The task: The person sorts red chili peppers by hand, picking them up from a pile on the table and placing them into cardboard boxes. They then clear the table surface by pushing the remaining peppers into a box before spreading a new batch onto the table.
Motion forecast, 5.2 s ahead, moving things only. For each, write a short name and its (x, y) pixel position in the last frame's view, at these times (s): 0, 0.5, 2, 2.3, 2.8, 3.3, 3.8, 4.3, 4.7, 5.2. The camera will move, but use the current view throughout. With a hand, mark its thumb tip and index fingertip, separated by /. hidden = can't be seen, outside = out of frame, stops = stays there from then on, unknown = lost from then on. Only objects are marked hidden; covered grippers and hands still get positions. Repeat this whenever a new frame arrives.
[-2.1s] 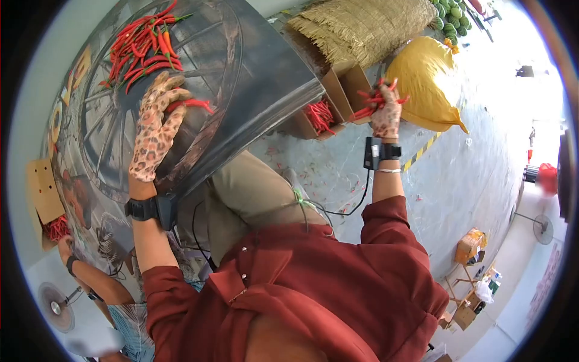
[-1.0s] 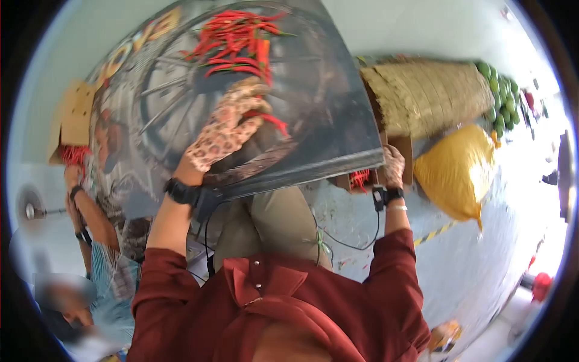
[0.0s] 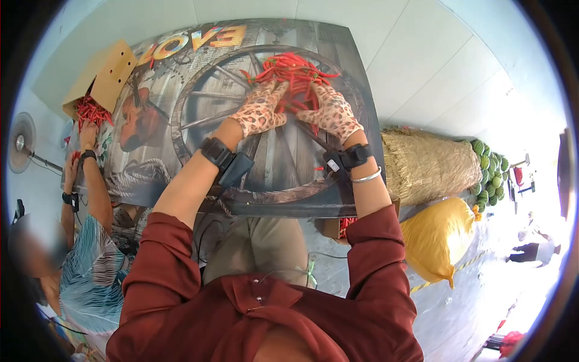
bunch of red chili peppers: (297, 94) (277, 118) (267, 116) (267, 110) (275, 97) (285, 108) (343, 131) (415, 228) (368, 220) (354, 201)
left hand: (282, 116)/(284, 83) (259, 136)/(268, 110) (255, 137)/(250, 98) (259, 125)/(259, 93) (267, 124)/(263, 97) (284, 138)/(276, 107) (288, 195)/(291, 159) (303, 216)/(315, 177) (302, 215)/(312, 174) (301, 216)/(309, 173)
right hand: (302, 112)/(318, 82) (288, 133)/(284, 101) (270, 112)/(280, 93) (258, 115)/(274, 90) (261, 112)/(280, 83) (279, 113)/(289, 87) (340, 144)/(353, 106) (410, 233)/(423, 212) (366, 223)/(375, 212) (355, 205)/(363, 196)

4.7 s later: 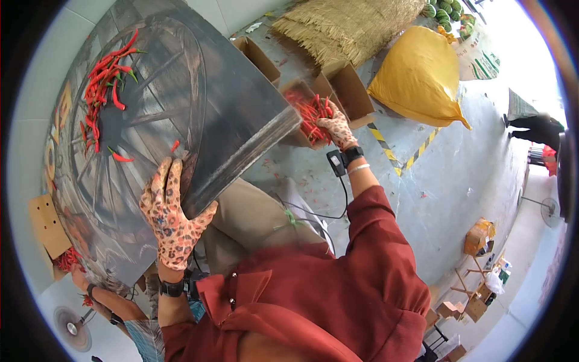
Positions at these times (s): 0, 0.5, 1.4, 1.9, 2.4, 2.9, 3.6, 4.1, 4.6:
bunch of red chili peppers: (321, 113) (296, 100) hidden hidden hidden hidden hidden hidden hidden
bunch of green-stemmed red chili peppers: hidden hidden (85, 128) (85, 128) (90, 108) (68, 147) (87, 154) (55, 188) (88, 188)
left hand: (210, 203)/(175, 161) (211, 202)/(175, 161) (149, 200)/(135, 173) (113, 158)/(111, 149) (94, 119)/(84, 108) (70, 147)/(68, 142) (91, 156)/(82, 151) (56, 182)/(60, 175) (95, 188)/(90, 189)
right hand: (318, 121)/(321, 100) (300, 106)/(302, 89) (134, 32)/(134, 37) (121, 54)/(118, 59) (121, 62)/(117, 67) (123, 63)/(117, 67) (120, 67)/(115, 69) (116, 70)/(112, 73) (117, 72)/(114, 74)

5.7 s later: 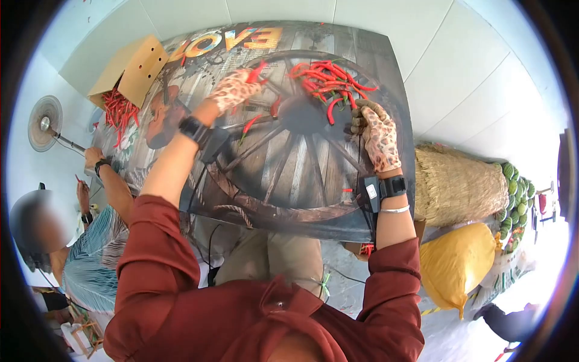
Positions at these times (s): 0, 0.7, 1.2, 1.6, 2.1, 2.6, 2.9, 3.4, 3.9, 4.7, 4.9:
bunch of green-stemmed red chili peppers: (253, 77) (265, 91) (253, 91) (257, 106) (309, 89) (366, 116) (366, 122) (372, 131) stops
left hand: (260, 88)/(257, 81) (275, 101)/(264, 92) (262, 99)/(260, 88) (261, 121)/(252, 98) (318, 103)/(313, 87) (364, 130)/(361, 109) (368, 130)/(364, 94) (329, 75)/(327, 56) (308, 105)/(309, 92) (350, 93)/(371, 81) (356, 99)/(373, 87)
right hand: (365, 109)/(358, 102) (363, 110)/(356, 103) (363, 110)/(355, 104) (363, 109)/(356, 104) (347, 115)/(339, 99) (369, 107)/(355, 99) (377, 108)/(366, 99) stops

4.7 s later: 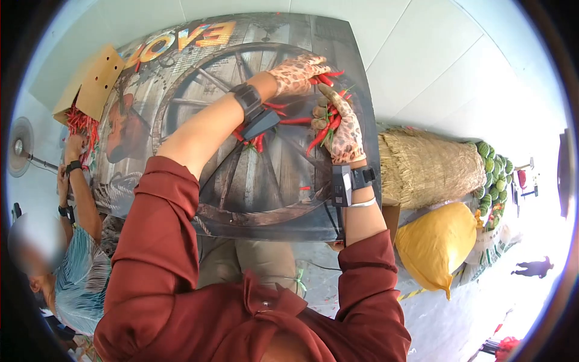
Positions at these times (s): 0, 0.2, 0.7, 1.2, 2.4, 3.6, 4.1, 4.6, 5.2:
bunch of green-stemmed red chili peppers: (329, 122) (329, 123) (326, 123) (324, 123) (339, 116) (335, 117) (323, 119) (314, 120) (322, 118)
left hand: (306, 83)/(328, 68) (313, 89)/(330, 75) (290, 81)/(291, 65) (314, 107)/(319, 86) (312, 102)/(315, 92) (292, 143)/(292, 123) (284, 97)/(276, 86) (308, 105)/(305, 94) (282, 130)/(294, 121)
right hand: (334, 94)/(321, 87) (334, 94)/(320, 87) (331, 95)/(320, 88) (326, 97)/(320, 92) (352, 95)/(340, 88) (345, 95)/(336, 89) (332, 99)/(326, 94) (320, 98)/(312, 92) (324, 105)/(320, 96)

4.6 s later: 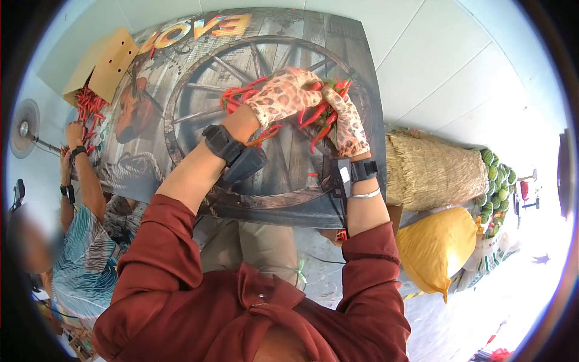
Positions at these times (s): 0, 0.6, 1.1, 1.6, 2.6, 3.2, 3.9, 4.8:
bunch of green-stemmed red chili peppers: (325, 110) (332, 110) (385, 158) (372, 251) hidden hidden hidden hidden
left hand: (320, 96)/(317, 86) (295, 115)/(306, 108) (273, 216)/(278, 203) (268, 214)/(275, 203) (266, 217)/(267, 205) (233, 138)/(236, 120) (226, 133)/(243, 116) (200, 81)/(205, 78)
right hand: (331, 89)/(324, 83) (335, 97)/(331, 89) (408, 145)/(401, 141) (377, 244)/(376, 243) (367, 238)/(363, 236) (357, 187)/(351, 184) (349, 186)/(346, 179) (349, 186)/(346, 179)

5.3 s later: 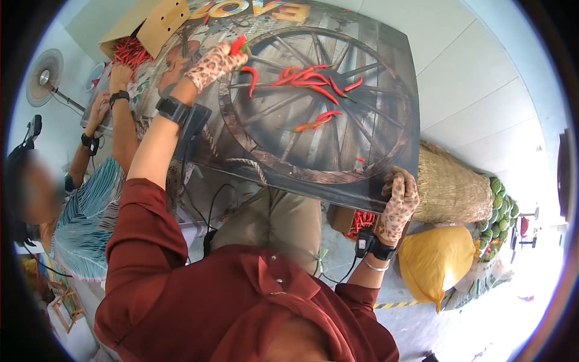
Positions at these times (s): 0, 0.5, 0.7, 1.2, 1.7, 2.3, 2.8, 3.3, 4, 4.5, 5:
small bunch of red chili peppers: (304, 80) (304, 80) (304, 80) (321, 79) (329, 78) (331, 67) (373, 121) (368, 132) (420, 215) (386, 236) (376, 206)
left hand: (238, 60)/(239, 54) (265, 67)/(267, 56) (293, 67)/(290, 57) (314, 89)/(323, 68) (319, 88)/(325, 67) (325, 82)/(325, 74) (366, 131)/(369, 120) (366, 148)/(374, 106) (342, 203)/(365, 173) (345, 205)/(370, 180) unknown
right hand: (400, 175)/(395, 169) (399, 176)/(396, 170) (399, 176)/(396, 169) (398, 176)/(397, 170) (398, 176)/(398, 170) (388, 159)/(392, 142) (369, 118)/(359, 107) (377, 123)/(369, 111) (440, 210)/(439, 193) (385, 230)/(388, 229) (374, 204)/(382, 206)

